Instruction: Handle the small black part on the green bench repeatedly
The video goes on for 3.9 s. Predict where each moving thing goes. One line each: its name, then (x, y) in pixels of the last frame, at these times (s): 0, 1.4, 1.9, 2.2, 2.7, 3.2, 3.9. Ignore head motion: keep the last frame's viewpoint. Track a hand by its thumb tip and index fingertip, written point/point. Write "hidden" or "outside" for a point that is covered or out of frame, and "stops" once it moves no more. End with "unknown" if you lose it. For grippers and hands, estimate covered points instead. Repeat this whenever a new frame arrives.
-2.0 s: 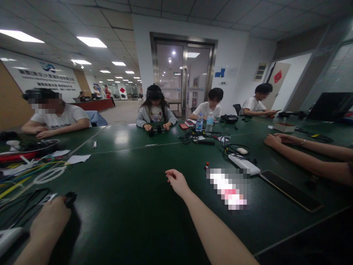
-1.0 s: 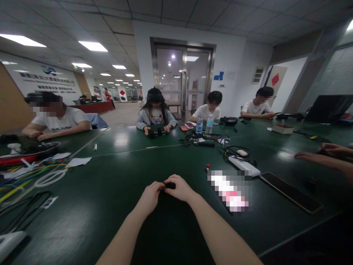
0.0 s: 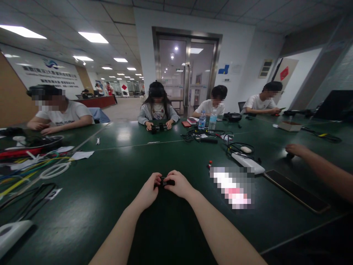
tiny metallic insert: hidden (188, 162) (189, 162) (187, 162) (188, 162) (187, 160) (167, 172)
left hand: (157, 188)/(161, 177) (159, 185)/(161, 177) (159, 182)/(161, 176) (158, 182)/(161, 174) (157, 181)/(160, 174) (157, 182)/(161, 174) (160, 179)/(163, 175)
right hand: (165, 188)/(164, 183) (190, 161)/(189, 161) (190, 161)/(189, 161) (189, 161)/(189, 161) (189, 162)/(189, 161) (188, 162)/(189, 161) (169, 176)/(169, 170)

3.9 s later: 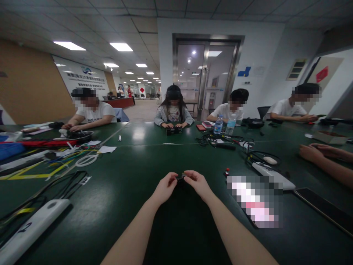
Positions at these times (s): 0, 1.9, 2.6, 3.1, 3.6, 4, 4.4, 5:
small black plastic part: (180, 179) hidden (105, 188) (102, 188) (102, 188) (104, 189) (100, 188) (98, 188)

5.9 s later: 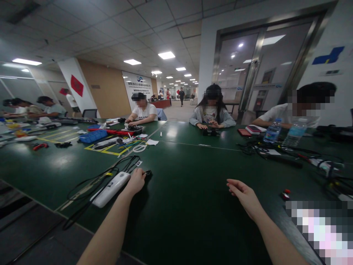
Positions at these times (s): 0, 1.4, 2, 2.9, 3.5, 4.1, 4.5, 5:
small black plastic part: (148, 174) (149, 174) (149, 174) (206, 182) (216, 185) stops
left hand: (144, 174)/(145, 175) (146, 175)/(146, 175) (143, 179)/(145, 175) (201, 187)/(205, 182) (210, 190)/(215, 183) stops
right hand: (229, 185)/(227, 181) (230, 186)/(227, 181) (230, 186)/(227, 181) (231, 186)/(227, 180) (226, 190)/(220, 181) (219, 189)/(215, 184) (217, 189)/(215, 185) (222, 184)/(220, 179)

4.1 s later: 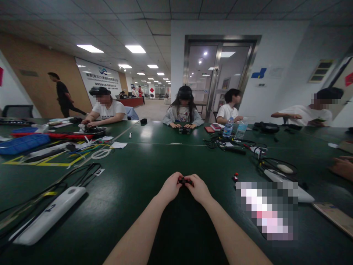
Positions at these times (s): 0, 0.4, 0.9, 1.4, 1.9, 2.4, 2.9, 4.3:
small black plastic part: (184, 180) (184, 180) (184, 180) (186, 180) (186, 180) (188, 177) (148, 175) (118, 180)
tiny metallic insert: hidden hidden hidden (200, 169) (192, 172) (187, 174) (148, 172) hidden
left hand: (180, 184)/(183, 179) (179, 184)/(183, 179) (179, 185)/(183, 178) (178, 182)/(182, 175) (183, 177)/(184, 174) (186, 177)/(187, 177) (147, 174)/(147, 177) (114, 181)/(113, 184)
right hand: (187, 184)/(184, 180) (185, 184)/(184, 181) (190, 178)/(188, 174) (201, 171)/(200, 168) (195, 173)/(194, 170) (192, 175)/(189, 171) (196, 175)/(193, 172) (195, 176)/(194, 172)

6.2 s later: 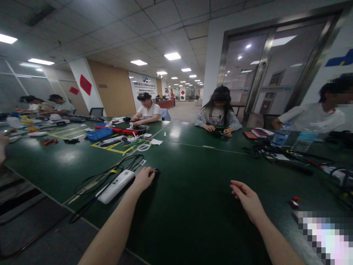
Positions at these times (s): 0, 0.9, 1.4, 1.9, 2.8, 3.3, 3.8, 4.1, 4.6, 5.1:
left hand: (154, 173)/(152, 175) (154, 173)/(154, 174) (150, 169)/(148, 174) (147, 167)/(145, 170) (153, 175)/(156, 173) (155, 176)/(158, 172) stops

